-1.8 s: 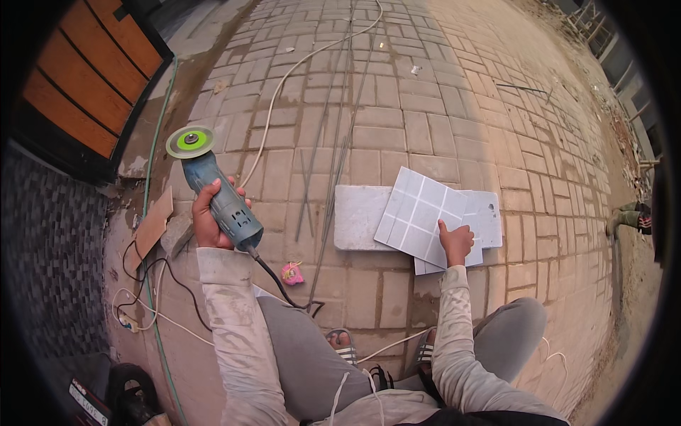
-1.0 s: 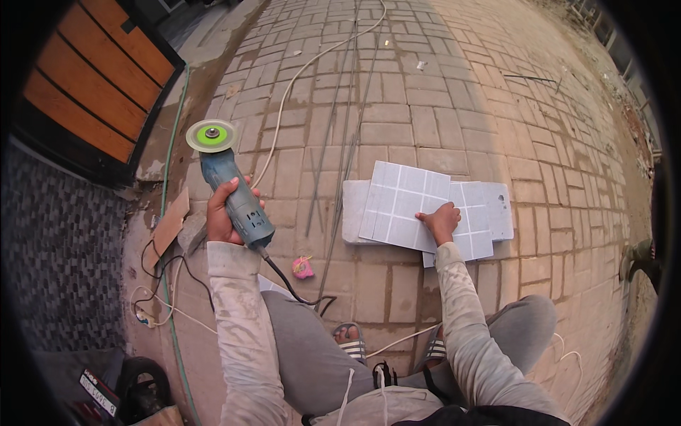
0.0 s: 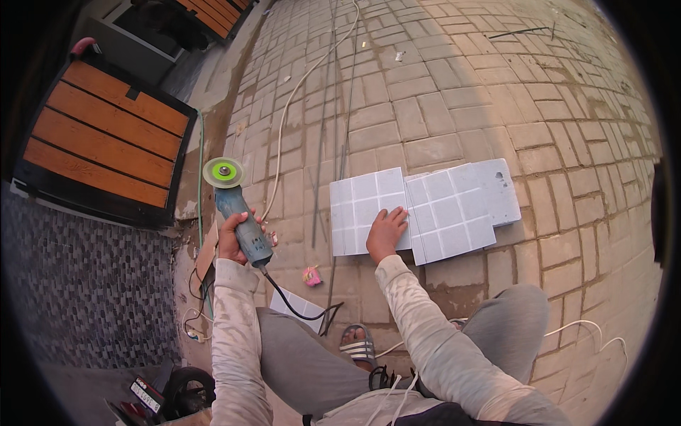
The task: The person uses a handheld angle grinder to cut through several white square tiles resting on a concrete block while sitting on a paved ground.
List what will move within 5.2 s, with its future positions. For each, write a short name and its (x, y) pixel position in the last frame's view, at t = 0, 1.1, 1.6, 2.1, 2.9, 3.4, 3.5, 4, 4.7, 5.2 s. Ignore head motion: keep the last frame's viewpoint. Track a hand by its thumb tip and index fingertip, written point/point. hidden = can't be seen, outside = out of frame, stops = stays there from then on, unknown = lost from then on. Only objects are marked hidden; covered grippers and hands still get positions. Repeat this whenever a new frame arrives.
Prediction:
blue angle grinder with green disc: (237, 215) (271, 193) (283, 189) (276, 197) (280, 197) (278, 199) (277, 201) (284, 203) (288, 199) (295, 202)
white square grid-pattern tile: (369, 212) (363, 219) (363, 219) (363, 219) (362, 212) (358, 214) (354, 214) (357, 212) (362, 207) (362, 209)
left hand: (245, 213)/(251, 209) (280, 197)/(274, 191) (292, 193)/(288, 187) (285, 201)/(282, 196) (290, 202)/(286, 194) (289, 205)/(286, 197) (287, 205)/(285, 198) (294, 209)/(289, 202) (297, 205)/(295, 199) (305, 207)/(303, 203)
right hand: (377, 231)/(388, 210) (433, 217)/(468, 200) (499, 214)/(507, 221) (489, 222)/(514, 222) (391, 239)/(389, 247) (388, 236)/(385, 247) (374, 248)/(390, 259) (361, 260)/(356, 222) (367, 248)/(364, 215) (367, 236)/(381, 200)

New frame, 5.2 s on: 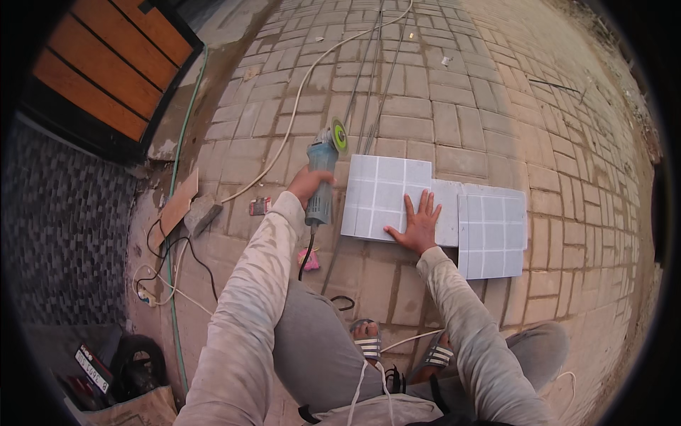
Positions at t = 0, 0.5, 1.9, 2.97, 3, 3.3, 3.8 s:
blue angle grinder with green disc: (321, 170) (316, 163) (330, 167) (314, 171) (313, 173) (332, 168) (345, 169)
white square grid-pattern tile: (387, 198) (392, 199) (401, 199) stops
left hand: (333, 180)/(329, 174) (325, 166)/(328, 168) (340, 176)/(334, 167) (327, 182)/(318, 169) (324, 185)/(315, 173) (346, 182)/(339, 179) (354, 181)/(348, 174)
right hand: (386, 228)/(409, 194) (342, 243)/(343, 222) (397, 216)/(406, 187) (393, 227)/(402, 200) (392, 230)/(401, 202) (394, 221)/(405, 192) (397, 223)/(409, 194)

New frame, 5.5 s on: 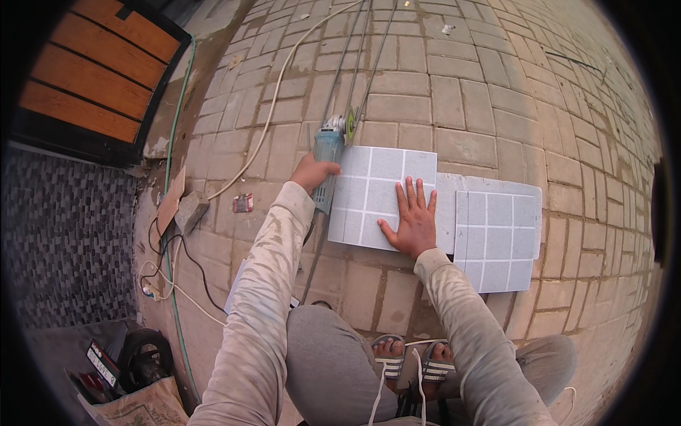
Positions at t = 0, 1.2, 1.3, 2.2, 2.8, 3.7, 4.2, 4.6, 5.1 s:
blue angle grinder with green disc: (328, 159) (329, 159) (328, 159) (330, 160) (329, 163) (331, 166) (330, 167) (328, 173) (327, 178)
left hand: (336, 171)/(333, 163) (339, 171)/(336, 162) (340, 171)/(336, 163) (342, 173)/(337, 163) (341, 176)/(335, 166) (342, 177)/(336, 168) (341, 179)/(334, 169) (339, 185)/(333, 174) (338, 193)/(331, 180)

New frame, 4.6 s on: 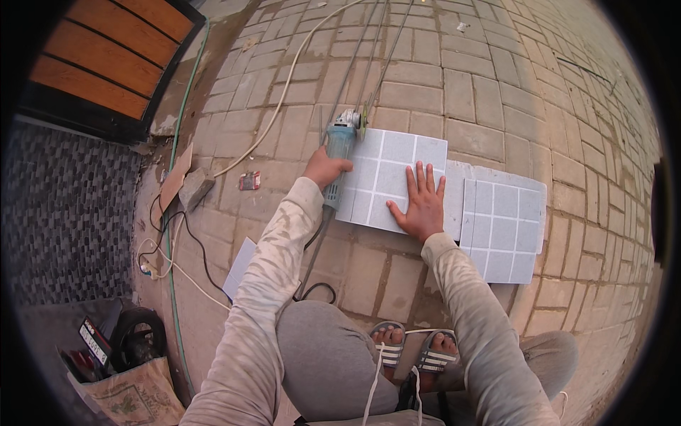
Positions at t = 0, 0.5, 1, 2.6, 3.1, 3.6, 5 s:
blue angle grinder with green disc: (338, 154) (337, 159) (337, 161) (334, 174) (333, 180) (331, 190) (327, 206)
left hand: (349, 167)/(342, 156) (348, 174)/(340, 162) (349, 175)/(343, 162) (346, 189)/(339, 175) (345, 197)/(338, 181) (344, 206)/(337, 192) (338, 223)/(330, 205)

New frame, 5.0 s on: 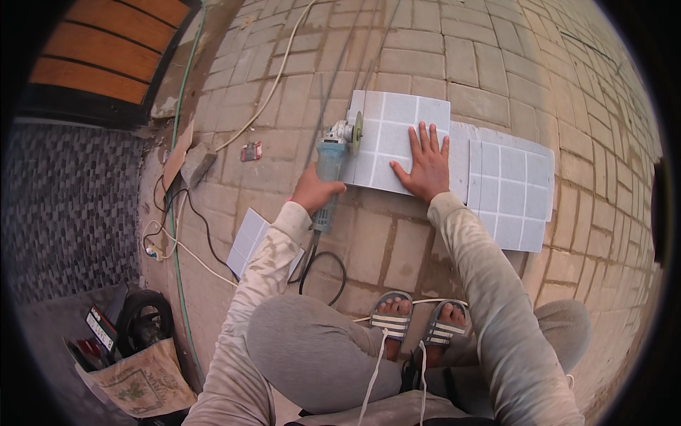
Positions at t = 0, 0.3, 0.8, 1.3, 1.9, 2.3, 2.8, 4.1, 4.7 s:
blue angle grinder with green disc: (330, 170) (329, 175) (327, 180) (325, 189) (324, 198) (324, 203) (322, 207) (311, 173) (337, 101)
left hand: (341, 188)/(333, 170) (341, 193)/(333, 174) (339, 198)/(329, 179) (338, 207)/(327, 189) (335, 217)/(325, 196) (336, 224)/(324, 204) (334, 226)/(323, 203) (323, 194)/(318, 177) (347, 110)/(346, 111)

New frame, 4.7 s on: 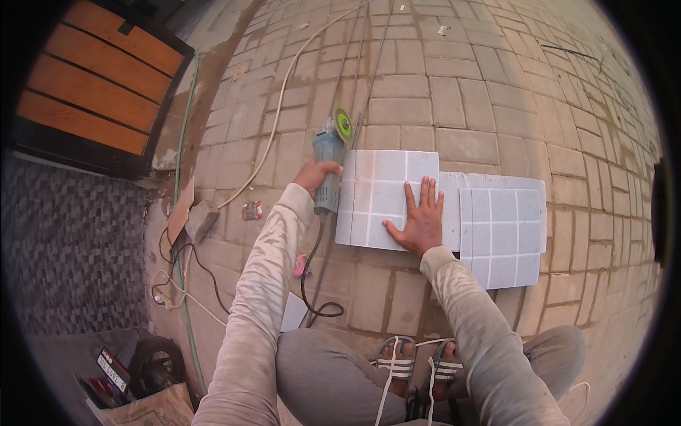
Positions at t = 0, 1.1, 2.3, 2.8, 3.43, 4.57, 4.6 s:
blue angle grinder with green disc: (329, 160) (330, 167) (331, 171) (331, 170) (330, 173) (329, 180) (330, 180)
left hand: (338, 169)/(338, 169) (341, 176)/(339, 175) (340, 180)/(339, 181) (340, 178)/(339, 177) (341, 182)/(338, 179) (339, 191)/(337, 188) (340, 191)/(337, 188)

